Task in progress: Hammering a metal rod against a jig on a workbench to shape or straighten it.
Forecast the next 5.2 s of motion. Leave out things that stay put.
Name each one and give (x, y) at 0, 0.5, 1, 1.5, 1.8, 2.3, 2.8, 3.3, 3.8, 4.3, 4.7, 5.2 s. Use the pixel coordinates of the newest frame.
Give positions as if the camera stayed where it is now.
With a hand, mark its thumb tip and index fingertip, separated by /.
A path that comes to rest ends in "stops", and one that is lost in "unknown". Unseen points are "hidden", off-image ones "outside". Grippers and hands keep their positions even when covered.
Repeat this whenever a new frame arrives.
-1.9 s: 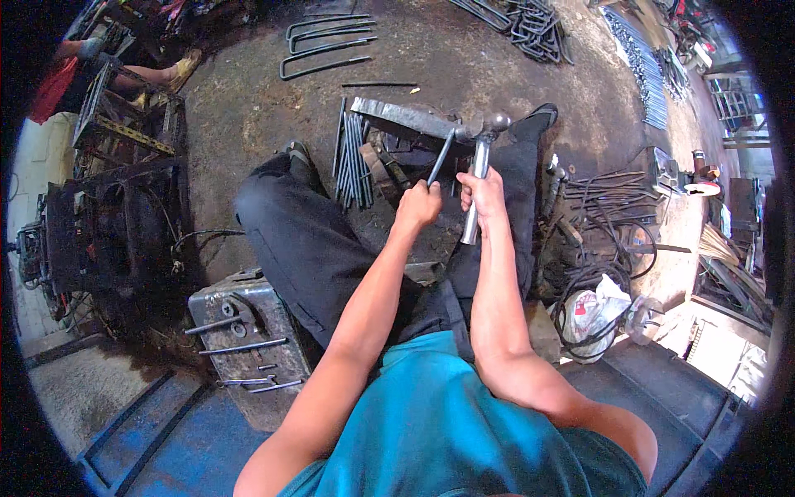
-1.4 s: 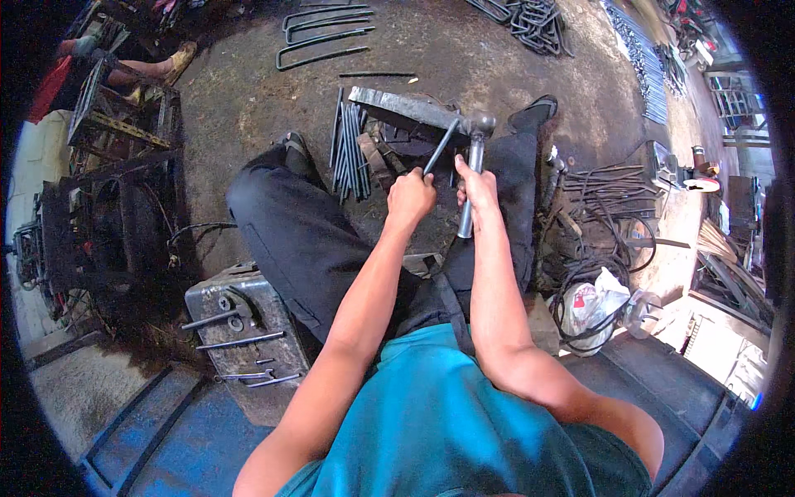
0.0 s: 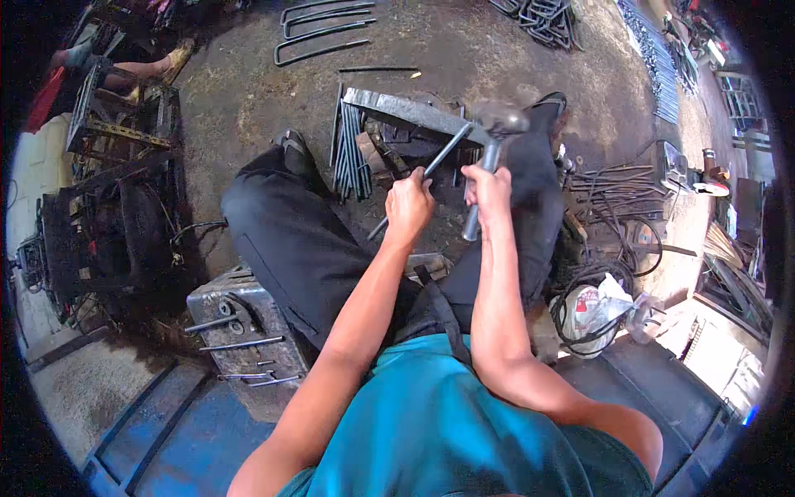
ball-peen hammer with steel handle: (488, 162) (483, 165) (483, 164) (499, 146) (480, 166) (472, 164) (506, 140) (485, 166) (507, 141) (483, 140) (468, 153) (468, 151)
straight steel rod: (420, 181) (416, 183) (412, 184) (410, 184) (409, 184) (406, 183) (400, 182) (390, 189) (411, 180) (422, 182) stops
left hand: (428, 182)/(422, 172) (426, 182)/(419, 172) (421, 183)/(416, 177) (420, 184)/(415, 180) (419, 185)/(413, 181) (413, 185)/(407, 182) (408, 176)/(403, 180) (405, 182)/(395, 180) (419, 172)/(410, 182) (429, 173)/(421, 183) stops
right hand: (466, 165)/(475, 170) (462, 167)/(471, 173) (461, 168)/(470, 173) (466, 155)/(477, 162) (460, 170)/(469, 176) (453, 168)/(463, 169) (474, 145)/(485, 148) (464, 173)/(474, 177) (475, 145)/(485, 150) (455, 149)/(466, 154) (447, 166)/(455, 167) (449, 163)/(456, 166)

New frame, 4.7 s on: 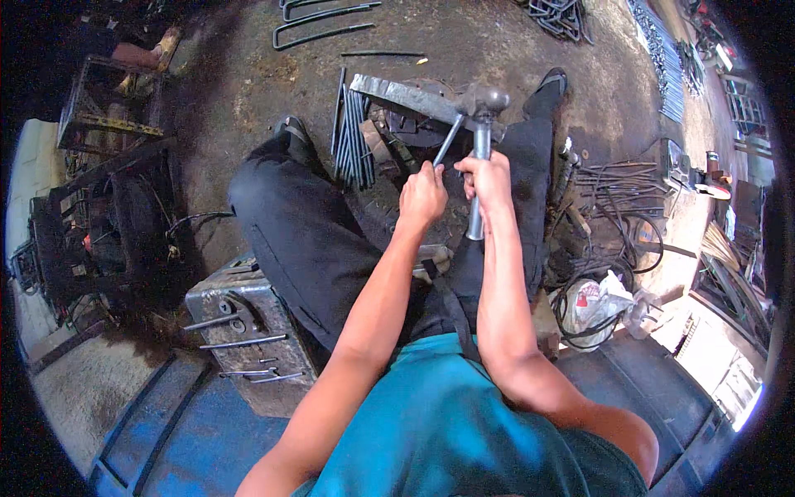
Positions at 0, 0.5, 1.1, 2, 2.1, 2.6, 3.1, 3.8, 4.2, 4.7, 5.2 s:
ball-peen hammer with steel handle: (481, 149) (480, 147) (491, 144) (498, 156) (511, 151) (494, 144) (567, 127) (568, 121) (488, 133) (499, 130) (568, 117)
left hand: (438, 166)/(429, 176) (439, 165)/(430, 174) (439, 169)/(428, 173) (428, 175)/(420, 180) (427, 171)/(419, 177) (432, 167)/(424, 170) (429, 172)/(418, 169) (427, 170)/(416, 163) (432, 175)/(422, 173) stops
right hand: (458, 161)/(467, 163) (460, 158)/(468, 161) (467, 152)/(479, 159) (476, 155)/(486, 170) (486, 151)/(497, 165) (470, 144)/(480, 152) (521, 117)/(531, 133) (516, 121)/(528, 137) (469, 150)/(478, 154) (475, 148)/(489, 150) (510, 135)/(529, 131)

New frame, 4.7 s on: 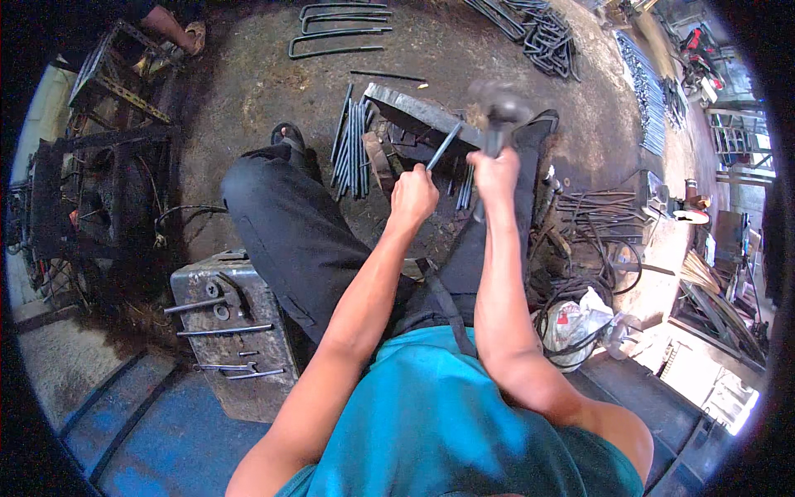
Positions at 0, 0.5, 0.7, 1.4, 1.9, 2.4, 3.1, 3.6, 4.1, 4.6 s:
ball-peen hammer with steel handle: (493, 140) (552, 122) (488, 152) (491, 144) (544, 129) (490, 163) (495, 176) (480, 176) (502, 164) (501, 161)
straight steel rod: (421, 179) (422, 182) (423, 181) (429, 181) (426, 182) (416, 181) (408, 144) (404, 169) (410, 167) (398, 174)
left hand: (428, 172)/(421, 178) (432, 175)/(422, 175) (431, 176)/(420, 177) (440, 176)/(428, 177) (437, 177)/(423, 176) (430, 172)/(416, 176) (414, 125)/(405, 154) (419, 151)/(419, 167) (423, 160)/(413, 167) (419, 168)/(408, 182)
right hand: (472, 155)/(484, 158) (504, 136)/(521, 133) (474, 166)/(484, 165) (477, 158)/(491, 155) (505, 139)/(520, 139) (475, 177)/(482, 177) (483, 183)/(489, 186) (466, 176)/(471, 180) (492, 161)/(491, 172) (487, 171)/(486, 173)

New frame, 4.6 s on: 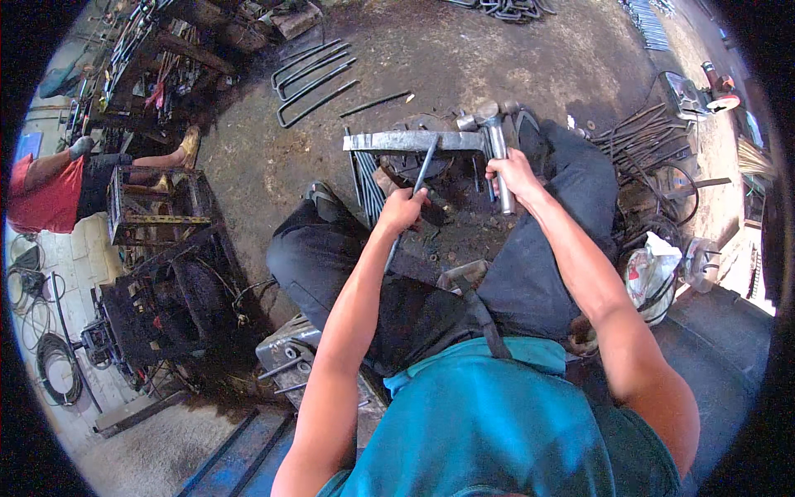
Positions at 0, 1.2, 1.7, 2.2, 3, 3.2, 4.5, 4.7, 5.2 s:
ball-peen hammer with steel handle: (498, 149) (476, 151) (473, 163) (477, 165) (486, 154) (475, 157) (477, 167) (482, 159) (487, 159)
right hand: (489, 166)/(490, 167) (467, 177)/(476, 176) (471, 194)/(481, 186) (464, 174)/(471, 181) (467, 155)/(478, 160) (457, 167)/(472, 173) (460, 179)/(472, 181) (463, 175)/(475, 176) (470, 172)/(484, 175)

